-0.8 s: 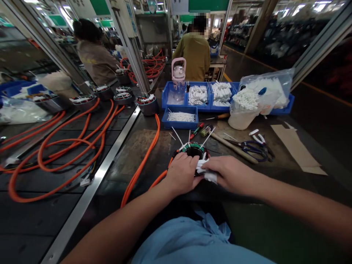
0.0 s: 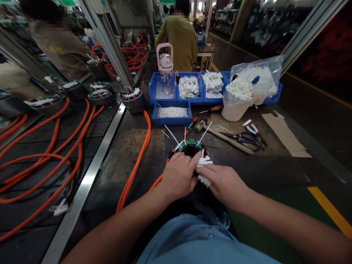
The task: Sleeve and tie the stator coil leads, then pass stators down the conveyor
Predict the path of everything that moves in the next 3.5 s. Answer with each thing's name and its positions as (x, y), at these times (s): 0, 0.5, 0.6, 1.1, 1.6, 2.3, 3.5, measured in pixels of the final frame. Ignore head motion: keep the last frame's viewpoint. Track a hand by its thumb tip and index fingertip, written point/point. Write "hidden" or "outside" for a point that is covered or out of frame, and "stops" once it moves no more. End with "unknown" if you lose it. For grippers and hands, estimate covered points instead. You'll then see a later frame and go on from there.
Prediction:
stator with white sleeved leads and orange cable: (189, 158) (189, 156) (190, 156) (190, 155) (191, 158) (197, 156) (194, 156)
left hand: (198, 176)/(201, 155) (206, 172)/(197, 164) (204, 174)/(196, 165) (203, 172)/(195, 170) (201, 174)/(204, 159) (205, 173)/(202, 167) (205, 174)/(202, 165)
right hand: (206, 177)/(196, 174) (210, 161)/(203, 162) (209, 164)/(203, 166) (208, 161)/(204, 165) (229, 149)/(222, 146) (211, 153)/(210, 156) (218, 158)/(208, 157)

